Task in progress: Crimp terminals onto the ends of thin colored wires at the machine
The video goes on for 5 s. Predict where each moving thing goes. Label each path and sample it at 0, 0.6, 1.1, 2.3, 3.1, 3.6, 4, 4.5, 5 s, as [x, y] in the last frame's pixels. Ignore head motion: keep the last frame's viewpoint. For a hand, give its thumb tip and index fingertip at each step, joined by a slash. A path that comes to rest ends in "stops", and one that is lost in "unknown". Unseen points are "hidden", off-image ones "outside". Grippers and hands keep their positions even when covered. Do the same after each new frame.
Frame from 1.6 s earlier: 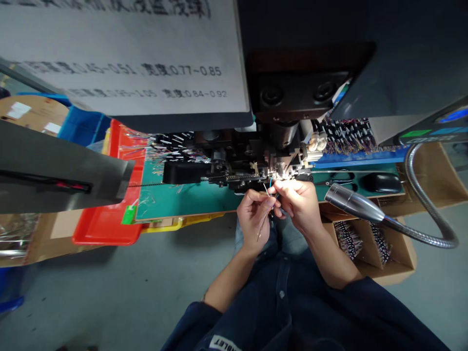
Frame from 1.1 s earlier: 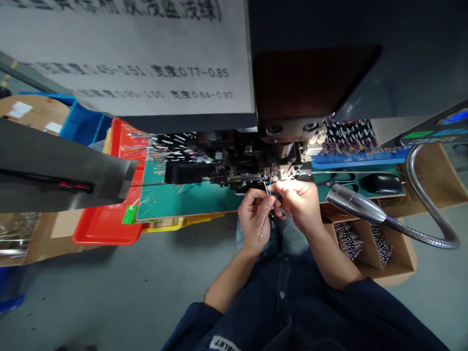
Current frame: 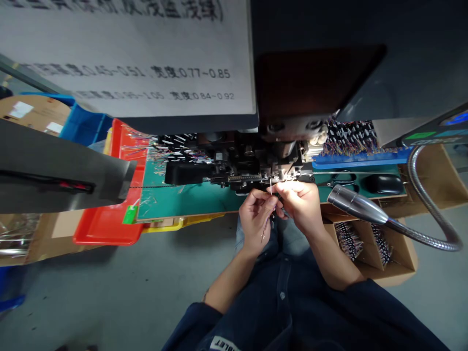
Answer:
multicolored wire harness with black sleeve: [273, 202] [275, 204] [274, 206] [388, 132] hidden hidden hidden hidden hidden
multicolored wire harness with black sleeve: hidden hidden hidden hidden hidden [205, 209] [250, 227] [268, 232] [275, 235]
left hand: [275, 196]/[270, 203] [277, 197]/[272, 203] [276, 198]/[271, 203] [302, 238]/[299, 236] [215, 193]/[207, 183] [211, 206]/[209, 204] [256, 234]/[249, 235] [260, 218]/[266, 215] [273, 222]/[269, 220]
right hand: [273, 184]/[268, 194] [274, 181]/[268, 192] [275, 187]/[269, 190] [393, 127]/[389, 134] [409, 119]/[395, 129] unknown

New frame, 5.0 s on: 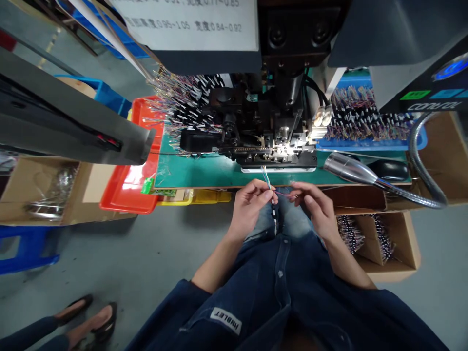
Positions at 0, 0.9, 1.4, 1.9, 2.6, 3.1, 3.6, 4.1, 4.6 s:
multicolored wire harness with black sleeve: [274, 205] [284, 206] [284, 208] [283, 208] [283, 206] [287, 206] stops
left hand: [273, 191]/[270, 192] [290, 201]/[282, 200] [292, 203]/[284, 201] [286, 197]/[280, 202] [287, 198]/[280, 199] [294, 202]/[286, 200] [290, 197]/[280, 199] [290, 200]/[281, 200] [289, 200]/[280, 204]
right hand: [297, 200]/[288, 187] [284, 195]/[287, 199] [287, 193]/[290, 198] [286, 195]/[282, 193] [284, 196]/[284, 196] [286, 194]/[287, 195] [286, 195]/[285, 196] [291, 183]/[289, 182] [285, 189]/[285, 193]

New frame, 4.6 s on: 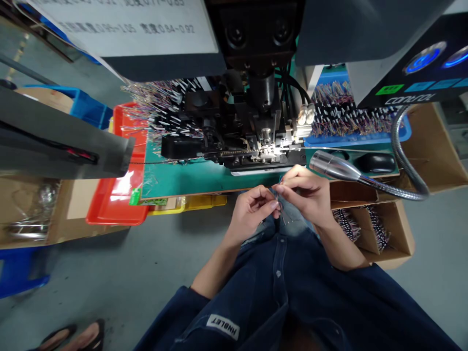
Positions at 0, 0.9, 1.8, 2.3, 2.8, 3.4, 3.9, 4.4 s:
multicolored wire harness with black sleeve: [279, 206] [268, 195] [266, 183] [265, 179] [265, 179] [268, 181] stops
left hand: [280, 201]/[272, 205] [267, 186]/[263, 192] [260, 173]/[260, 178] [260, 170]/[258, 175] [259, 171]/[259, 174] [261, 172]/[261, 175] [259, 171]/[259, 173] [264, 172]/[263, 178]
right hand: [274, 190]/[275, 195] [267, 181]/[261, 179] [263, 165]/[256, 172] [264, 156]/[261, 171] [264, 155]/[261, 171] [265, 159]/[263, 172] [265, 155]/[261, 171] [262, 158]/[260, 172]

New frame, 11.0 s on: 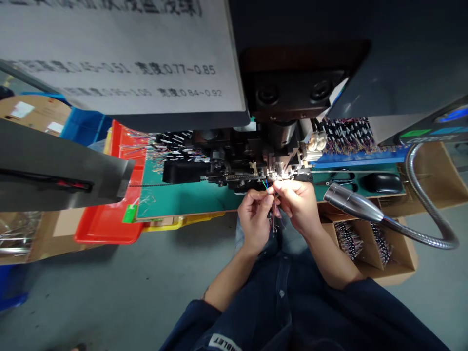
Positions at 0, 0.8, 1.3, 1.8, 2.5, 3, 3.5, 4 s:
multicolored wire harness with black sleeve: [274, 206] [274, 209] [275, 208] [274, 207] [275, 209] [275, 209] [278, 204] [339, 219]
left hand: [271, 196]/[266, 204] [272, 196]/[269, 204] [269, 195]/[268, 202] [269, 194]/[267, 201] [270, 195]/[268, 201] [270, 195]/[267, 200] [275, 200]/[271, 204] [301, 222]/[300, 217]
right hand: [273, 181]/[267, 194] [266, 187]/[263, 193] [273, 182]/[268, 194] [272, 180]/[267, 193] [272, 181]/[265, 192] [272, 180]/[265, 191] [291, 200]/[284, 207] [348, 224]/[349, 226]

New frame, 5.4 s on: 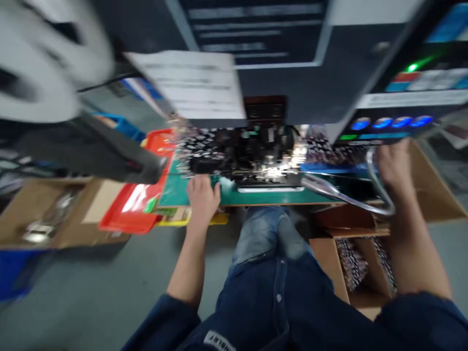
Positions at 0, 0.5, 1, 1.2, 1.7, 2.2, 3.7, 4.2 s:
multicolored wire harness with black sleeve: hidden hidden [211, 196] [235, 213] [259, 212] [266, 215] [262, 207] [262, 196]
left hand: [217, 185]/[210, 175] [205, 179]/[202, 174] [214, 198]/[213, 201] [237, 213]/[234, 217] [261, 211]/[259, 213] [268, 216]/[264, 223] [267, 202]/[264, 205] [265, 191]/[262, 198]

